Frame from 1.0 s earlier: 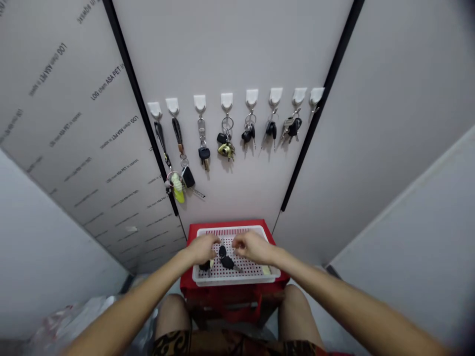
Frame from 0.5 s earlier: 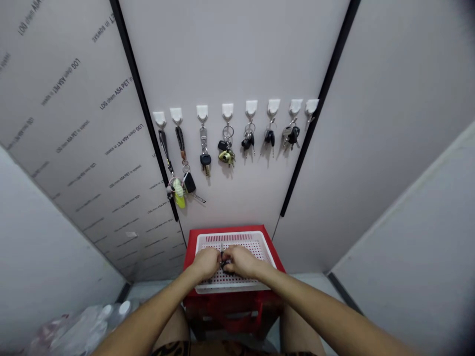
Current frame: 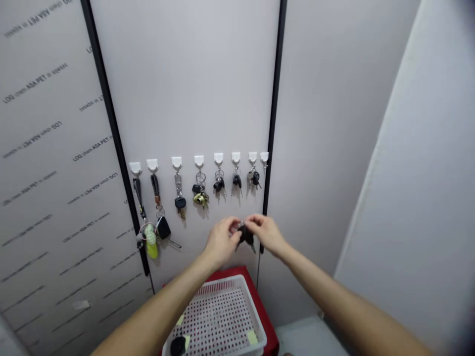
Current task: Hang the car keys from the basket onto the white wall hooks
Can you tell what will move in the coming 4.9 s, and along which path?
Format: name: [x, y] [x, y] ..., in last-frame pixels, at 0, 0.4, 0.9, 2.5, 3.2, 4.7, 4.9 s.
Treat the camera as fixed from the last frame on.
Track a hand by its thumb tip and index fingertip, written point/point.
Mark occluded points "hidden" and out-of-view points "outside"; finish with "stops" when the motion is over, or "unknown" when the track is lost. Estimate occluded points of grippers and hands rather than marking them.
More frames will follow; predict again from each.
keychain with green charms and black strap: [148, 233] [148, 233] [148, 233] hidden [201, 299] stops
black car fob with leather strap: [163, 225] [163, 225] [163, 225] hidden [220, 336] stops
black keys with silver clip: [180, 202] [180, 202] [180, 202] [173, 170] hidden hidden hidden
car keys with large black heads: [246, 234] [270, 175] [266, 180] stops
left hand: [238, 234]/[242, 226] [252, 205]/[256, 199] [209, 227]/[209, 219] unknown
right hand: [245, 223]/[245, 227] [272, 164]/[270, 168] [265, 195]/[266, 202] [172, 158]/[167, 160] [218, 205]/[217, 196] [250, 198]/[249, 188] [256, 179]/[257, 170]

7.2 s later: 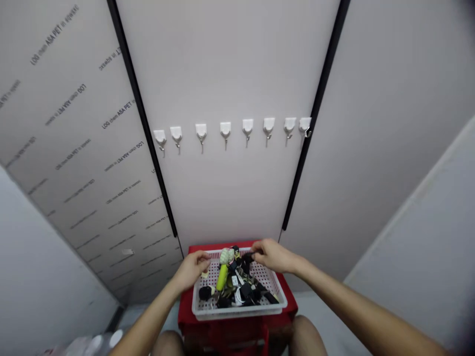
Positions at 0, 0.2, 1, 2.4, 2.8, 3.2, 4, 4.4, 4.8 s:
keychain with green charms and black strap: [224, 266] [224, 266] [224, 266] [218, 253] [187, 212] [160, 198] [167, 206] stops
left hand: [212, 257]/[211, 258] [206, 212]/[209, 229] [229, 234]/[226, 242] [218, 221]/[218, 221] [178, 163]/[180, 169] [156, 146]/[160, 155] [168, 191]/[167, 186] [212, 269]/[215, 257] [219, 260]/[224, 256]
right hand: [251, 249]/[252, 255] [249, 206]/[249, 225] [228, 227]/[236, 243] [217, 233]/[221, 231] [184, 191]/[187, 186] [165, 176]/[165, 171] [202, 218]/[200, 214] [225, 270]/[221, 268] [223, 252]/[227, 255]

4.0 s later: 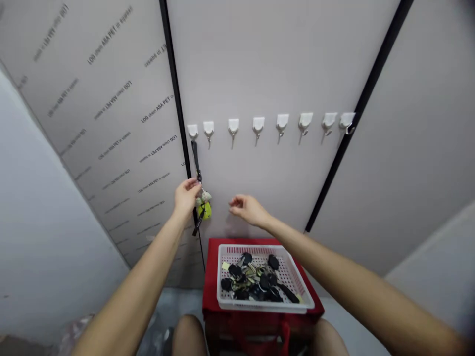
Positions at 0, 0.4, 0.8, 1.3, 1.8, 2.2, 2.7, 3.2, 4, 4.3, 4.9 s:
black keys with silver clip: hidden hidden [260, 257] [264, 263] [246, 211] [230, 191] [217, 170] [214, 170] stops
key bunch with brass charm: hidden hidden [252, 276] [252, 276] [252, 276] [252, 276] [252, 276] [252, 276] [253, 272] [255, 272] [260, 260]
left hand: [201, 185]/[198, 180] [237, 264]/[239, 252] [247, 256]/[250, 253] [236, 242]/[234, 243] [245, 215]/[244, 207] [223, 183]/[225, 179] [211, 145]/[207, 143] [208, 158]/[206, 147] [248, 282]/[248, 263] [251, 277]/[252, 267] [260, 268]/[264, 259]
right hand: [231, 213]/[228, 209] [250, 266]/[245, 264] [251, 248]/[255, 251] [260, 254]/[262, 256] [243, 200]/[245, 205] [232, 179]/[232, 181] [212, 151]/[214, 152] [213, 154]/[211, 154] [260, 281]/[249, 271] [263, 277]/[254, 273] [265, 254]/[259, 251]

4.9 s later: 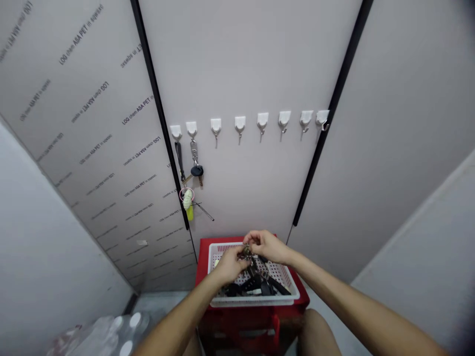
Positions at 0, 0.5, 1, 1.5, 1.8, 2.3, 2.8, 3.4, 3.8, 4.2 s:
key bunch with brass charm: [247, 255] [241, 238] [222, 190] [216, 160] [218, 160] stops
small bunch of black-headed keys: hidden hidden hidden hidden hidden [228, 277] [239, 255] [240, 226] [239, 224] [239, 210]
left hand: [247, 262]/[251, 253] [234, 230]/[237, 225] [223, 172]/[225, 178] [210, 141]/[214, 142] [214, 154]/[214, 149] [226, 276]/[231, 269] [232, 259]/[235, 259] [232, 226]/[232, 225] [233, 219]/[235, 218] [233, 208]/[235, 205]
right hand: [251, 248]/[245, 246] [243, 220]/[242, 218] [227, 172]/[229, 174] [216, 139]/[217, 141] [223, 145]/[222, 144] [231, 287]/[226, 277] [243, 245]/[244, 245] [253, 220]/[253, 219] [243, 215]/[242, 223] [241, 201]/[243, 205]

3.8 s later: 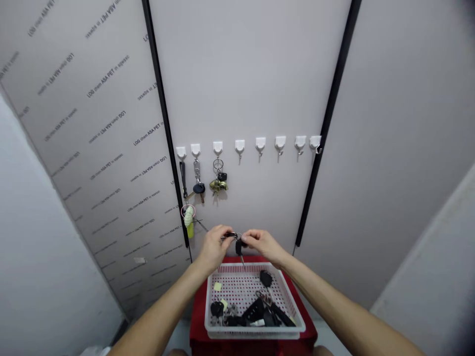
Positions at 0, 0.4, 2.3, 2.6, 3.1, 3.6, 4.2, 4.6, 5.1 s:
black car fob with leather strap: [254, 311] [254, 311] [254, 311] [257, 297] [270, 271] [260, 284] [260, 239] [266, 207] [258, 203]
small bunch of black-headed keys: [239, 244] [238, 229] [240, 169] stops
left hand: [232, 238]/[234, 238] [232, 227]/[235, 224] [249, 319]/[252, 305] [258, 304]/[257, 284] [253, 255]/[261, 272] [254, 248]/[252, 251] [270, 210]/[268, 208] [266, 181]/[268, 183] [259, 226]/[259, 216]
right hand: [242, 235]/[242, 243] [240, 221]/[242, 225] [270, 299]/[260, 290] [265, 283]/[259, 284] [260, 253]/[257, 247] [257, 255]/[254, 254] [264, 193]/[264, 188] [264, 160]/[265, 158] [264, 207]/[261, 203]

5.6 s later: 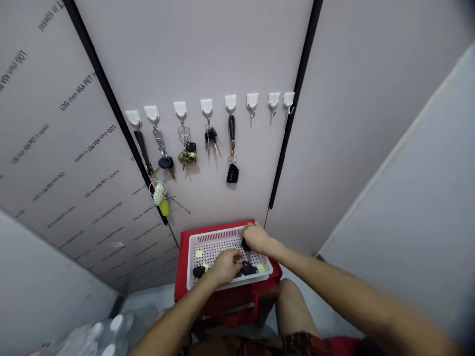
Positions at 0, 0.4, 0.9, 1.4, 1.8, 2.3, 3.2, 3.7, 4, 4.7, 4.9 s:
black keys on linked rings: [249, 268] [249, 268] [249, 268] [249, 268] [249, 268] [249, 268] [252, 210] [279, 129] [277, 116] [271, 130] [271, 130]
bunch of black and silver keys: [217, 276] [217, 276] [217, 276] [217, 276] [217, 276] [217, 276] [217, 276] [217, 276] [216, 275] [212, 271] [215, 266]
car keys with large black heads: [246, 244] [245, 249] [237, 220] [257, 150] [253, 125] [251, 132] stops
left hand: [239, 264]/[245, 258] [240, 259]/[242, 248] [238, 226]/[238, 215] [249, 158]/[254, 149] [251, 135]/[251, 122] [228, 255]/[231, 246] [232, 219]/[236, 220] [278, 152]/[275, 134] [280, 138]/[276, 120] [206, 278]/[212, 273] [209, 272]/[214, 269]
right hand: [247, 239]/[246, 240] [250, 245]/[248, 245] [242, 213]/[242, 217] [258, 135]/[259, 139] [257, 110]/[254, 113] [245, 247]/[237, 241] [253, 204]/[249, 202] [280, 118]/[280, 115] [280, 107]/[279, 106] [217, 280]/[215, 277] [220, 272]/[217, 271]

